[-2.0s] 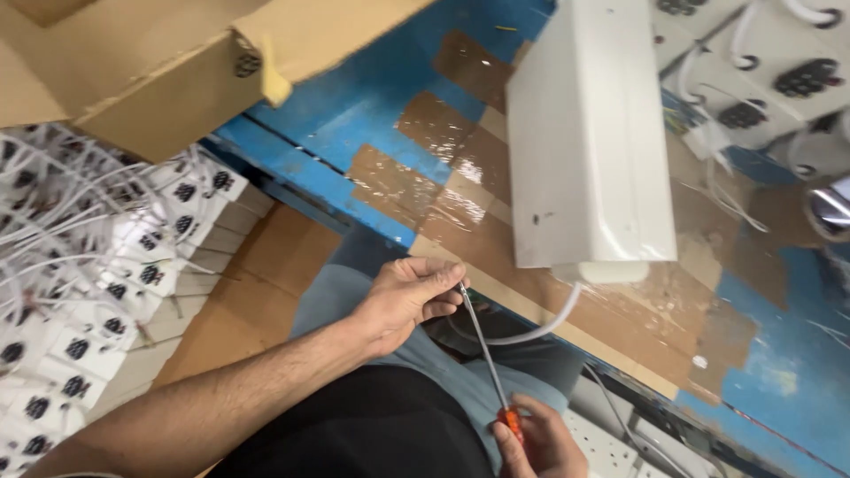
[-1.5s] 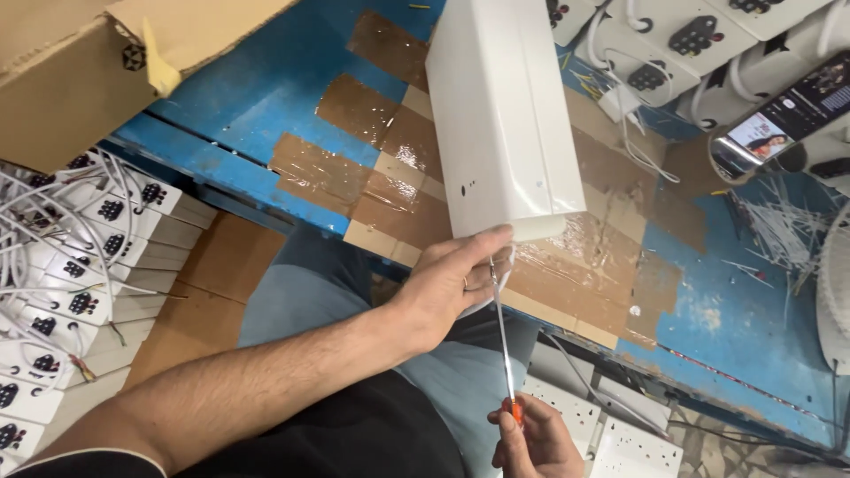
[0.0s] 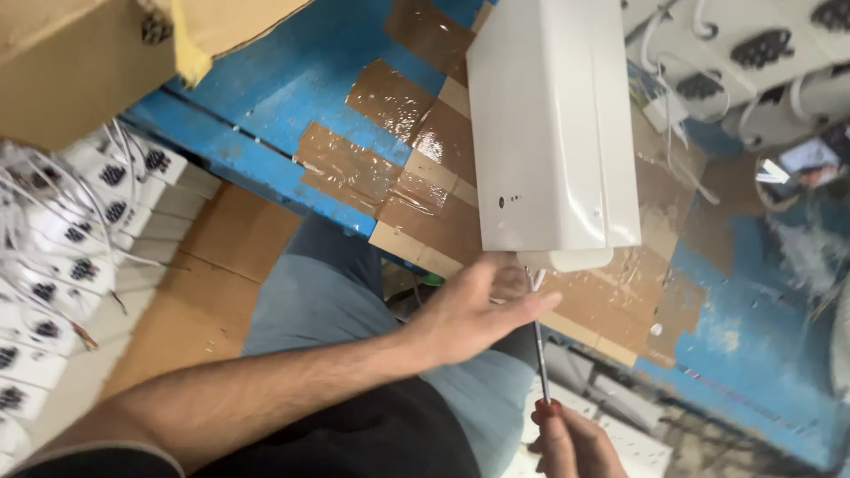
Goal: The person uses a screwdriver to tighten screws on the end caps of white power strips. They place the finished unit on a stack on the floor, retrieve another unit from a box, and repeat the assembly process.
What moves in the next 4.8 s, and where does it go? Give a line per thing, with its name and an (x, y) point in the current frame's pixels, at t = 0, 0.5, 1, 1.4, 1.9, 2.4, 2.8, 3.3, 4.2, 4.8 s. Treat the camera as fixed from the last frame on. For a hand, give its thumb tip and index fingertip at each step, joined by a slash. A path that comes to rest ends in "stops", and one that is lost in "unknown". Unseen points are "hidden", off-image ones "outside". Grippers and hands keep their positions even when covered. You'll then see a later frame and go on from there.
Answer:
red-handled screwdriver: (543, 378) (532, 379) (576, 334) (569, 325) (575, 319) (588, 332) (585, 324) (631, 275) (650, 268) (618, 270)
white power unit with cable: (551, 126) (583, 131) (560, 100) (546, 81) (574, 78) (637, 80) (632, 76) (614, 51) (585, 42) (571, 41)
left hand: (544, 286)/(543, 271) (650, 17)/(604, 8) unknown
right hand: (554, 421)/(558, 414) (558, 427)/(550, 417) (581, 372)/(586, 359) (584, 363)/(580, 359) (582, 360)/(588, 345) (606, 359)/(587, 355) (602, 341)/(599, 341) (638, 310)/(651, 299) (665, 304)/(673, 296) (633, 308)/(643, 295)

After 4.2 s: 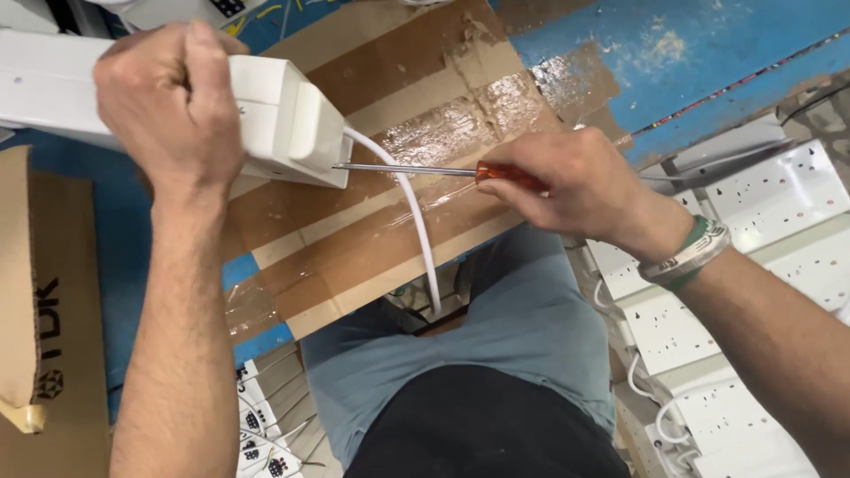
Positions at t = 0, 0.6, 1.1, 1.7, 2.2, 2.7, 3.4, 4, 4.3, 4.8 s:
red-handled screwdriver: (449, 171) (441, 190) (427, 191) (445, 193) (434, 206) (430, 212) (427, 223) (425, 240) (429, 222) (465, 187)
white power unit with cable: (166, 106) (160, 118) (169, 114) (180, 110) (172, 125) (151, 129) (176, 127) (178, 133) (169, 133) (161, 128)
left hand: (195, 34)/(234, 63) (200, 49)/(212, 67) unknown
right hand: (487, 188)/(493, 169) (477, 210)/(481, 186) (452, 206)/(461, 185) (474, 206)/(477, 203) (466, 224)/(475, 218) (459, 229)/(466, 216) (455, 250)/(465, 241) (451, 248)/(456, 238) (457, 248)/(462, 227) (497, 218)/(498, 196)

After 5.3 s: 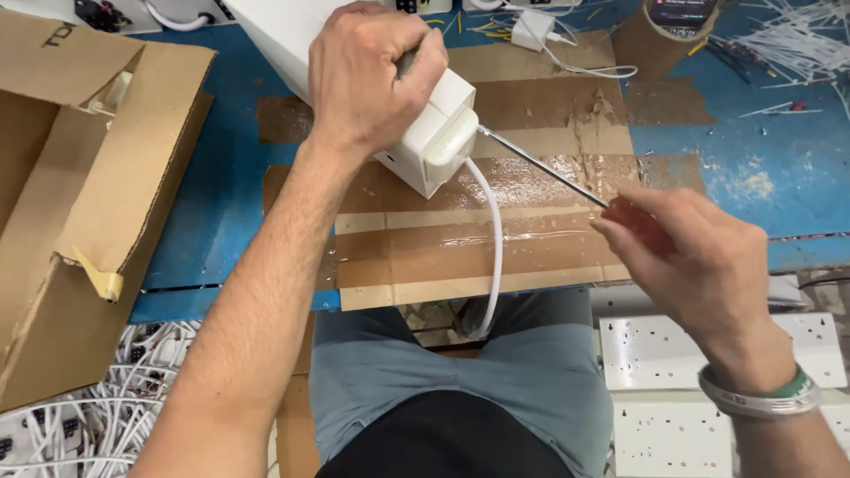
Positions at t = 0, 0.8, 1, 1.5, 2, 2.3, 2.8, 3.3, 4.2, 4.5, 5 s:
red-handled screwdriver: (584, 194) (598, 186) (587, 199) (581, 201) (581, 191) (575, 201) (589, 197) (607, 219) (508, 262) (504, 264) (530, 259)
white power unit with cable: (356, 80) (357, 67) (356, 69) (352, 61) (347, 58) (350, 54) (353, 58) (352, 62) (348, 99) (352, 104) (369, 105)
left hand: (433, 39)/(419, 68) (436, 49)/(436, 62) (436, 49)/(433, 60) (441, 54)/(435, 63) (440, 55)/(434, 63) (438, 53)/(435, 59) (443, 53)/(434, 60) (439, 44)/(435, 52) (424, 44)/(416, 51) (419, 48)/(408, 63) (435, 51)/(422, 59)
right hand: (604, 224)/(618, 197) (615, 229)/(621, 206) (630, 223)/(622, 221) (612, 233)/(611, 214) (601, 232)/(616, 211) (607, 232)/(605, 227) (607, 233)/(616, 214) (617, 268)/(612, 247) (542, 289)/(532, 286) (540, 283)/(548, 273) (574, 270)/(573, 267)

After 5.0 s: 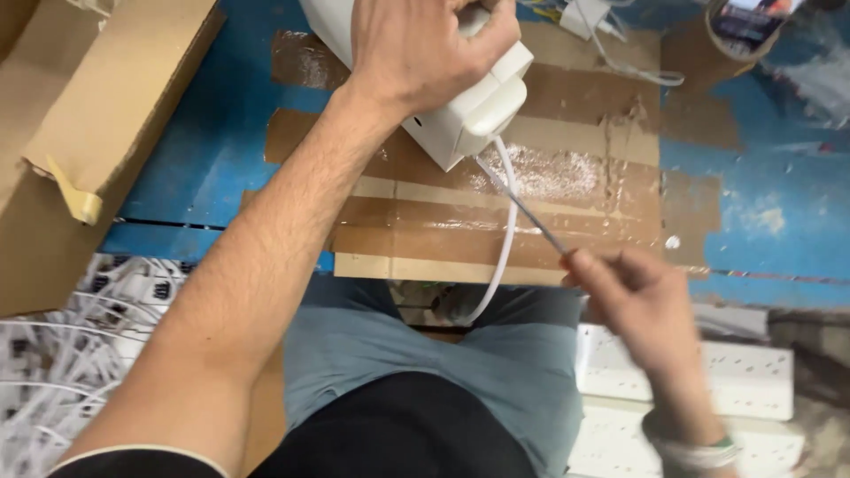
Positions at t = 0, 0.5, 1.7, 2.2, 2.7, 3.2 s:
red-handled screwdriver: (554, 242) (618, 223) (657, 197) (653, 187) (626, 180) (599, 185)
white power unit with cable: (418, 56) (458, 38) (449, 13) (445, 11) (394, 6) (380, 18)
left hand: (500, 6)/(483, 15) (536, 14)/(503, 12) (525, 14)/(520, 21) (528, 15)/(523, 18) outside/(489, 3) (479, 3)/(465, 29)
right hand: (592, 260)/(590, 257) (628, 251)/(637, 239) (662, 224)/(667, 208) (666, 209)/(647, 219) (620, 201)/(635, 188) (486, 105)/(473, 104)

